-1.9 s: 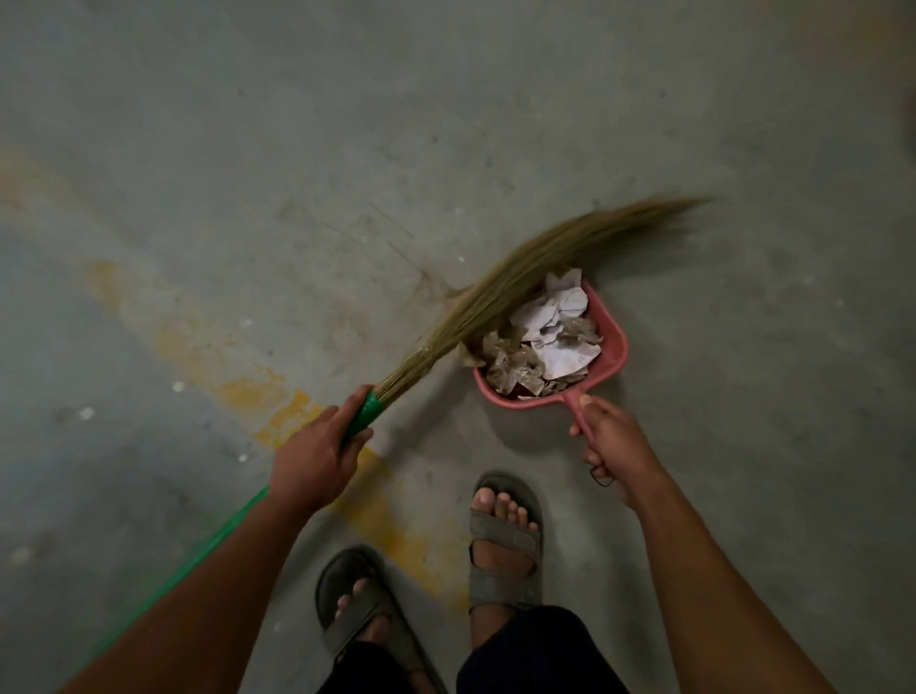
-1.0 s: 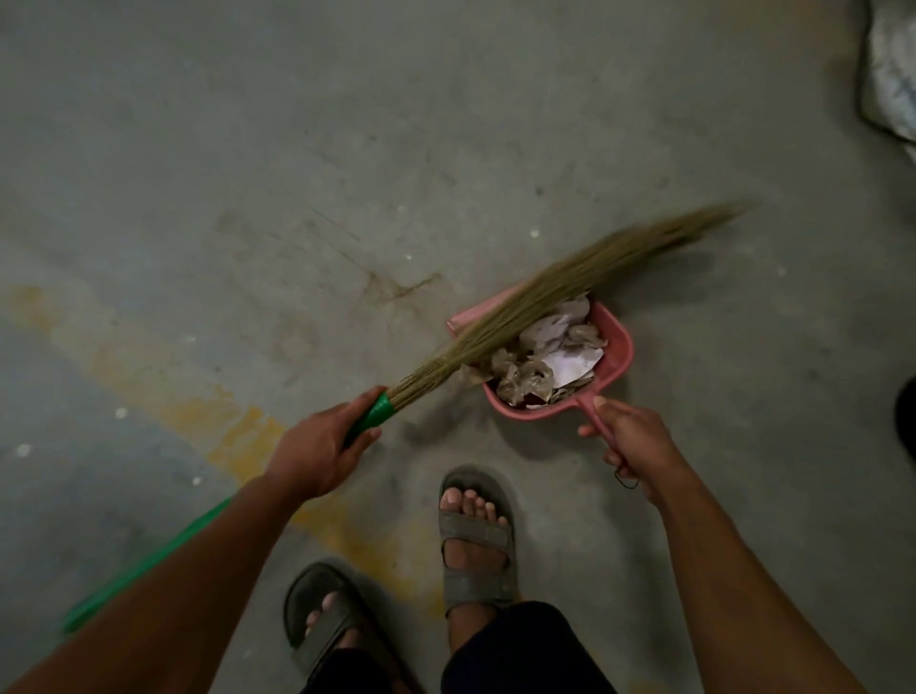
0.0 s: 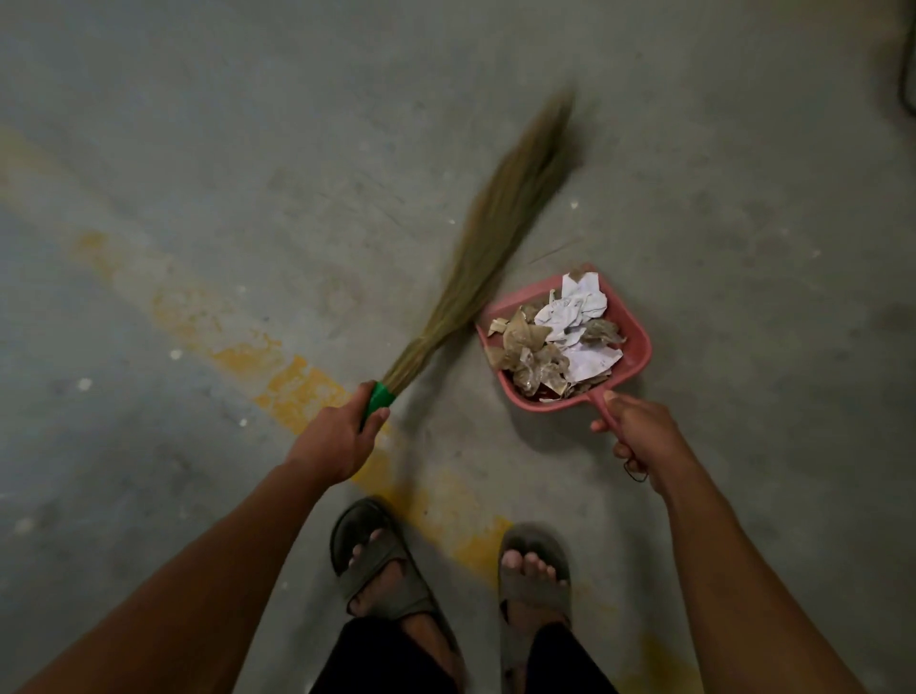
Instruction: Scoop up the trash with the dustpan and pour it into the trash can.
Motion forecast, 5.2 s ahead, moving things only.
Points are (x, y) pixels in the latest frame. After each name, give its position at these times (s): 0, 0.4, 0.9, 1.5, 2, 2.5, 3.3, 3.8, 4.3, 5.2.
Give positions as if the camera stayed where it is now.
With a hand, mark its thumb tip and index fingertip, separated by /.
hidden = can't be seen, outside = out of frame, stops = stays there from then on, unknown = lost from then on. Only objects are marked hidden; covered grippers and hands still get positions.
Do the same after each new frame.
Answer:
grass broom with green handle: (401, 369) (429, 405) (435, 386) (469, 385) (541, 457) (559, 410) (686, 318) outside (887, 433) (877, 427)
red plastic dustpan: (567, 343) (598, 359) (615, 382) (648, 407) (668, 431) (738, 400) outside outside outside outside
pile of paper and cardboard scraps: (555, 338) (585, 354) (607, 377) (640, 401) (664, 424) (728, 390) outside outside outside outside
left hand: (385, 409)/(371, 380) (404, 447)/(396, 408) (421, 426)/(407, 404) (451, 427)/(443, 400) (519, 493)/(507, 460) (532, 451)/(527, 418) (661, 353)/(651, 354) (902, 438)/(871, 427) (874, 465)/(836, 447) (862, 462)/(824, 441)
right hand: (610, 390)/(596, 395) (643, 401)/(629, 408) (668, 427)/(656, 431) (710, 462)/(692, 460) (719, 481)/(706, 478) (758, 482)/(738, 473) outside outside outside outside

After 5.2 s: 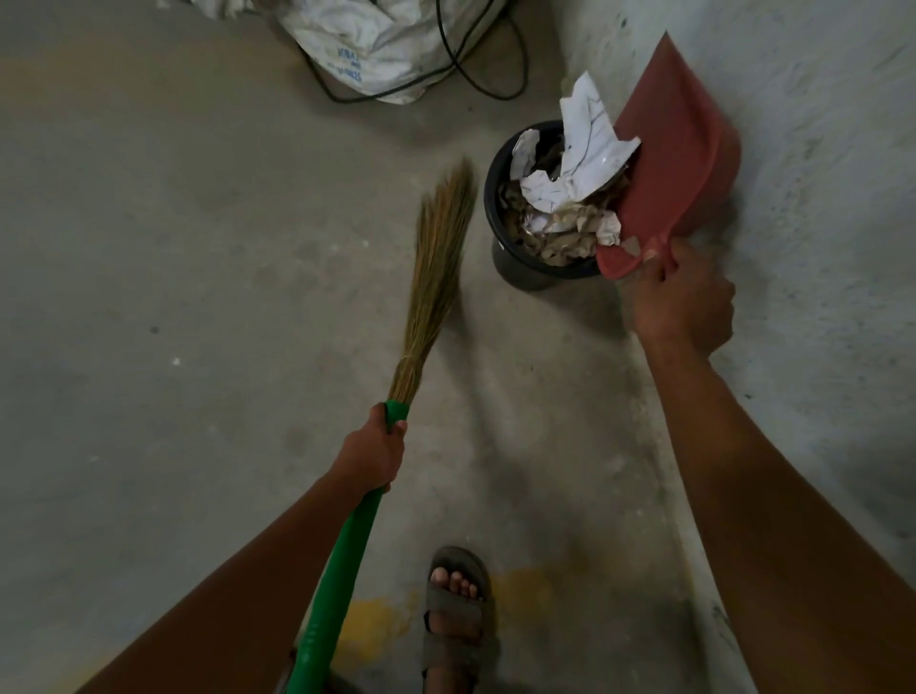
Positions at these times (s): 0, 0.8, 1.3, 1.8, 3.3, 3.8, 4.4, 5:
grass broom with green handle: (404, 382) (405, 393) (405, 395) (408, 398) (411, 405) (411, 411) stops
red plastic dustpan: (670, 157) (696, 137) (713, 100) (624, 135) (670, 142) (688, 112) (605, 168) (633, 152)
left hand: (400, 419)/(391, 413) (403, 428)/(391, 422) (403, 432)/(390, 425) (408, 437)/(394, 426) (412, 444)/(394, 428) (413, 451)/(394, 434) stops
right hand: (661, 251)/(667, 244) (692, 236)/(718, 212) (729, 193)/(764, 166) (635, 210)/(650, 194) (627, 246)/(644, 226) (668, 181)/(691, 161) (593, 249)/(607, 231) (609, 227)/(626, 209)

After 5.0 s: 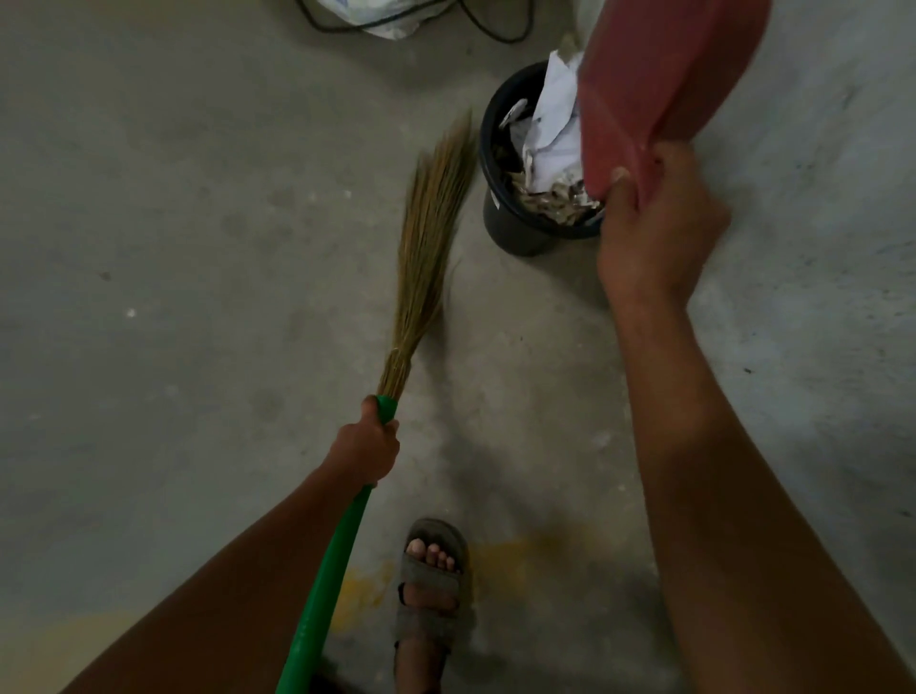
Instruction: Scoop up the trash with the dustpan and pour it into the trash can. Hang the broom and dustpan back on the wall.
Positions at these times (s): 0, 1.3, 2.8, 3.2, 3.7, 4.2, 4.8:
grass broom with green handle: (394, 378) (373, 369) outside hidden hidden hidden hidden
red plastic dustpan: (666, 72) (654, 147) outside hidden hidden hidden hidden
left hand: (395, 421)/(377, 400) (370, 416)/(355, 403) outside unknown
right hand: (629, 164)/(649, 146) (607, 266)/(621, 252) outside unknown

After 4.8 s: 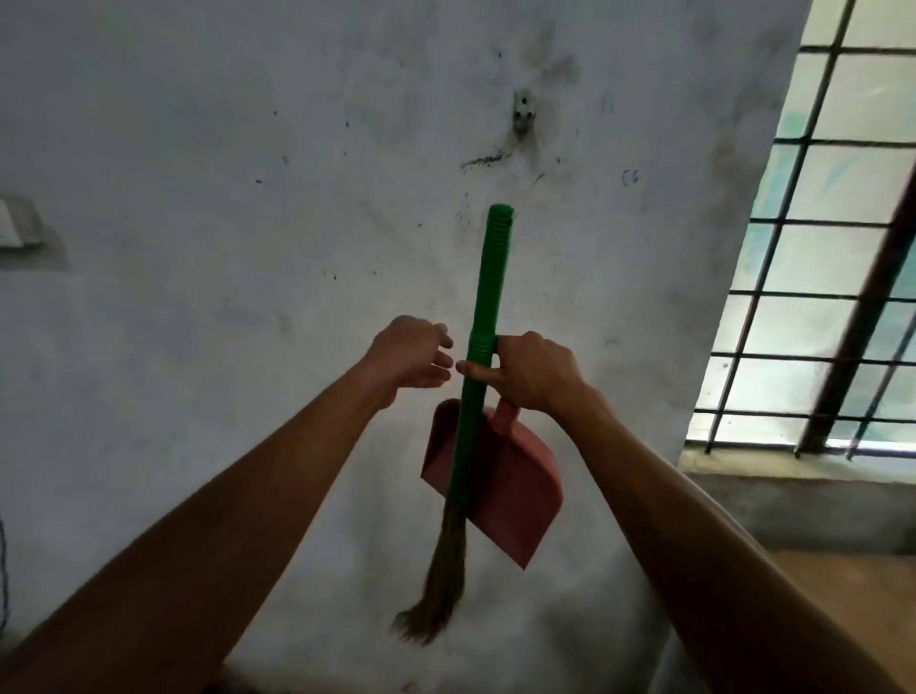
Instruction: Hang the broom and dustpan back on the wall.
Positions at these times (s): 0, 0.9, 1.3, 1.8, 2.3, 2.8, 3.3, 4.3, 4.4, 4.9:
grass broom with green handle: (461, 479) (492, 514) (477, 541) (530, 545) (543, 520) (481, 487) (473, 498) (513, 386) (511, 381) (497, 371)
red plastic dustpan: (497, 475) (515, 461) (557, 428) (594, 412) (586, 390) (533, 364) (521, 406) (578, 344) (573, 339) (540, 326)
left hand: (442, 332)/(449, 348) (490, 198)/(495, 219) (545, 266)/(552, 282) (615, 285)/(613, 284) (587, 263)/(591, 270) (556, 226)/(556, 239) (510, 231)/(525, 241) (526, 112)/(539, 109) (526, 105)/(535, 102) (520, 122)/(530, 121)
right hand: (458, 363)/(484, 351) (478, 315)/(510, 335) (546, 240)/(552, 277) (575, 212)/(578, 255) (585, 225)/(587, 241) (556, 226)/(554, 218) (536, 237)/(542, 243) (568, 207)/(573, 210) (566, 202)/(568, 205) (558, 193)/(558, 203)

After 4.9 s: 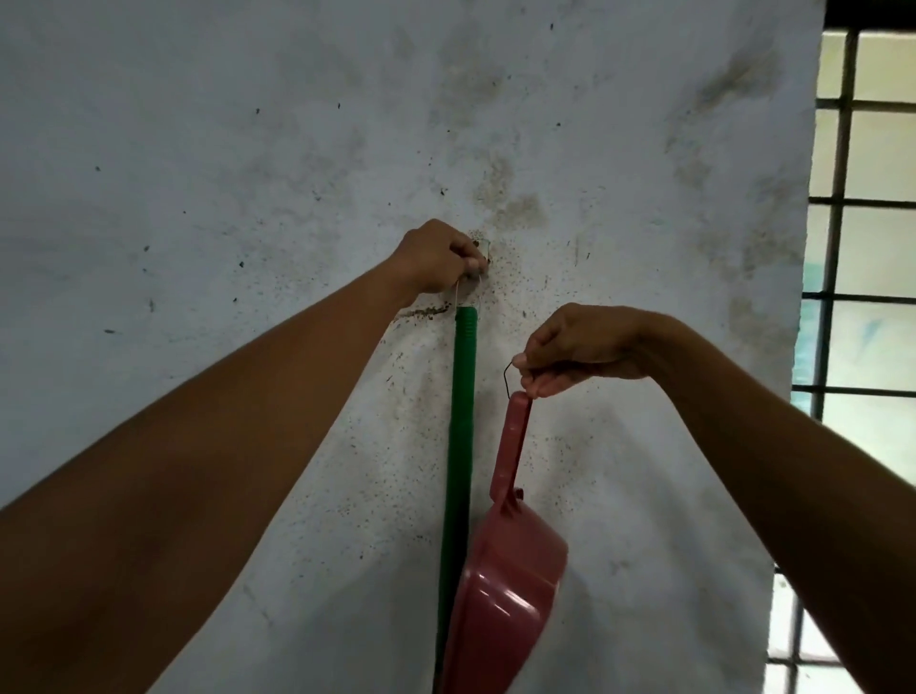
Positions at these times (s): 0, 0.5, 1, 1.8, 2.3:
grass broom with green handle: (447, 615) (455, 645) stops
red plastic dustpan: (504, 590) (488, 514) (457, 484) (458, 495) (439, 480)
left hand: (468, 267)/(481, 266) (484, 291)/(495, 290) (458, 275)/(465, 281) (450, 287)/(461, 286) (416, 351)/(425, 353)
right hand: (524, 365)/(525, 378) (505, 308)/(502, 320) (492, 279)/(487, 286) (490, 294)/(490, 301) (474, 375)/(488, 370)

